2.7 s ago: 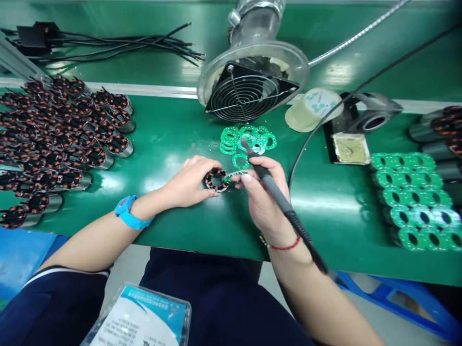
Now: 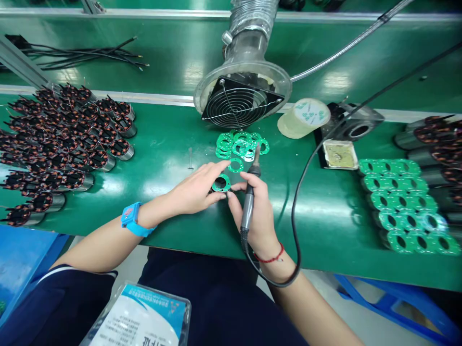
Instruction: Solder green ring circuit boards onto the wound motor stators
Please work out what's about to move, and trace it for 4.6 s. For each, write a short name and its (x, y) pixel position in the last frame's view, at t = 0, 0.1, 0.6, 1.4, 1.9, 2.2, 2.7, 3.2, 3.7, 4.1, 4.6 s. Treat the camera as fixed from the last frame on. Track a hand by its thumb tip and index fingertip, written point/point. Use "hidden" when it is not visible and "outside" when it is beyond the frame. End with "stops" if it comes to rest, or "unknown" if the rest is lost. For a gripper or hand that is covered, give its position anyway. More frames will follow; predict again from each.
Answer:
soldering iron: (250, 197) (249, 194) (240, 190) (242, 190) (236, 201) (261, 204) (279, 212) (231, 197) (242, 193) (232, 199) (271, 208)
left hand: (223, 195)/(234, 168) (214, 199)/(225, 169) (210, 181)/(208, 181) (204, 190)/(202, 187) (212, 183)/(209, 185) (204, 179)/(204, 182) (204, 180)/(203, 182) (206, 178)/(202, 180) (204, 177)/(206, 181) (209, 177)/(208, 178) (204, 174)/(205, 178)
right hand: (230, 194)/(239, 174) (227, 194)/(234, 169) (212, 191)/(225, 165) (223, 186)/(226, 163) (224, 193)/(215, 181) (235, 193)/(240, 172) (249, 202)/(242, 193) (219, 194)/(210, 170) (220, 191)/(226, 166) (215, 193)/(211, 173) (243, 195)/(246, 176)

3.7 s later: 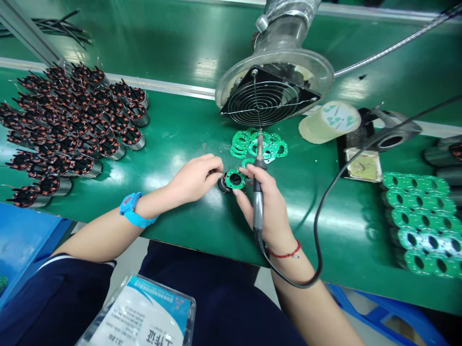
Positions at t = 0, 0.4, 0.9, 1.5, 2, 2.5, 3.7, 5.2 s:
soldering iron: (258, 195) (247, 200) (294, 214) (295, 214) (256, 189) (247, 192) (296, 222) (251, 201)
left hand: (216, 174)/(218, 179) (222, 175)/(221, 176) (216, 172)/(218, 176) (217, 171)/(217, 176) (215, 188)/(216, 182) (220, 175)/(219, 178) (214, 171)/(212, 177) (224, 193)/(233, 170)
right hand: (233, 191)/(243, 166) (228, 193)/(229, 171) (261, 197)/(267, 178) (262, 196)/(273, 175) (230, 190)/(243, 160) (223, 195)/(231, 168) (260, 205)/(252, 189) (232, 184)/(241, 166)

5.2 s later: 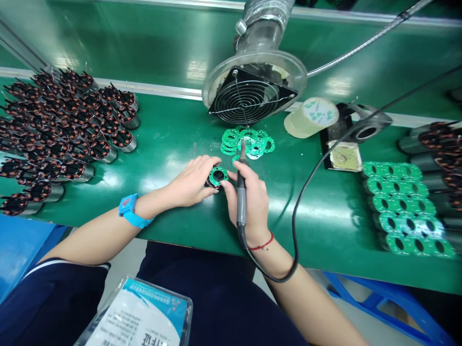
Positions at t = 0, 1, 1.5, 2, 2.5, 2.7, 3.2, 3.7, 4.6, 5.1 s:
soldering iron: (241, 195) (236, 189) (252, 185) (310, 150) (271, 164) (257, 164) (269, 170) (234, 165) (306, 203) (300, 202)
wound motor stator: (217, 178) (221, 182) (229, 180) (195, 42) (160, 62) stops
green ring circuit board: (219, 175) (222, 174) (224, 175) (179, 66) (182, 53) stops
wound motor stator: hidden hidden hidden hidden hidden (124, 141) (167, 167) (198, 168) (209, 170) (209, 169)
green ring circuit board: hidden hidden hidden hidden hidden hidden hidden (227, 157) (226, 170) (226, 170)
left hand: (216, 189)/(223, 167) (212, 184)/(217, 168) (219, 188)/(222, 156) (183, 89)/(173, 71) (175, 79)/(161, 61) (131, 114)/(125, 112) (170, 175)/(173, 167) (201, 179)/(202, 160) (211, 182)/(220, 162) (208, 178)/(222, 159)
right hand: (222, 181)/(229, 163) (215, 181)/(229, 161) (234, 172)/(245, 151) (304, 134)/(300, 122) (253, 160)/(265, 138) (240, 167)/(248, 145) (252, 167)/(262, 150) (227, 167)/(228, 150) (267, 187)/(258, 184) (260, 186)/(252, 181)

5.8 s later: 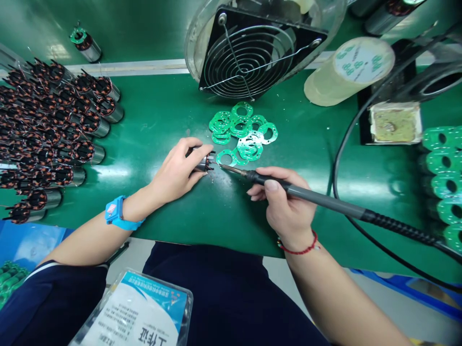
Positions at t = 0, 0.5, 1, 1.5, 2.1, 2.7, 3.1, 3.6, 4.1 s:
soldering iron: (310, 196) (301, 205) (299, 199) (266, 189) (251, 189) (222, 179) (238, 189) (243, 189) (242, 182)
wound motor stator: (201, 161) (201, 161) (203, 161) (208, 177) (210, 180) (214, 169) (212, 175) stops
green ring circuit board: (227, 159) (227, 159) (227, 159) (226, 168) (234, 185) (219, 165) (219, 171) (215, 178) (218, 171)
left hand: (202, 170)/(215, 149) (202, 168)/(215, 151) (203, 169)/(212, 152) (213, 191)/(215, 167) (213, 192)/(210, 174) (207, 178)/(209, 167) (219, 185)/(218, 167) (214, 185)/(226, 175) (212, 188)/(217, 156)
right hand: (263, 178)/(257, 171) (255, 185)/(259, 173) (263, 182)/(273, 160) (231, 169)/(245, 149) (219, 195)/(236, 161) (208, 172)/(204, 148) (225, 185)/(218, 161) (225, 183)/(229, 163) (220, 186)/(218, 156)

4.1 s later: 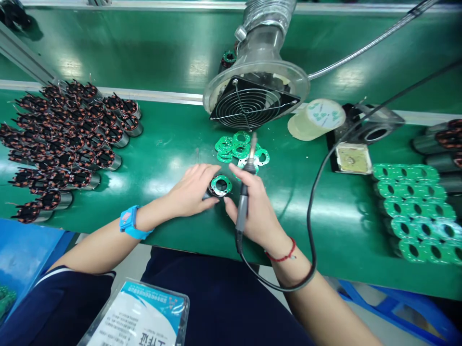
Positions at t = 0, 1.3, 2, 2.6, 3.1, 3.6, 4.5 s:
soldering iron: (245, 194) (281, 218) (229, 197) (230, 195) (234, 209) (278, 219) (236, 192)
wound motor stator: (219, 187) (212, 187) (213, 187) (210, 187) (208, 188) (211, 189) (214, 183)
green ring circuit board: (221, 185) (215, 184) (215, 185) (213, 186) (210, 186) (214, 186) (218, 182)
left hand: (217, 199)/(222, 171) (198, 182)/(197, 185) (200, 181)/(200, 184) (206, 182)/(207, 185) (200, 180)/(202, 184) (199, 180)/(201, 183) (196, 188)/(199, 188)
right hand: (225, 197)/(227, 171) (253, 208)/(235, 194) (212, 195)/(208, 170) (209, 196)/(215, 170) (218, 195)/(211, 180) (243, 205)/(235, 195) (215, 195)/(222, 166)

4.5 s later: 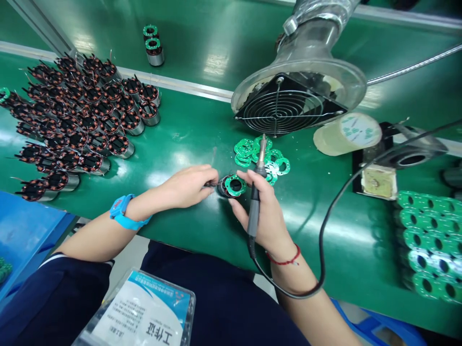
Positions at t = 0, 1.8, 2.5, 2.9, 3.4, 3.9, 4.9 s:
soldering iron: (256, 200) hidden (303, 238) (261, 203) (248, 212) (249, 212) (250, 200)
left hand: (210, 188)/(213, 189) (218, 180)/(218, 183) (217, 180)/(218, 183) (220, 190)/(228, 176) (227, 199)/(232, 176) (228, 198)/(242, 176) (227, 193)/(235, 173)

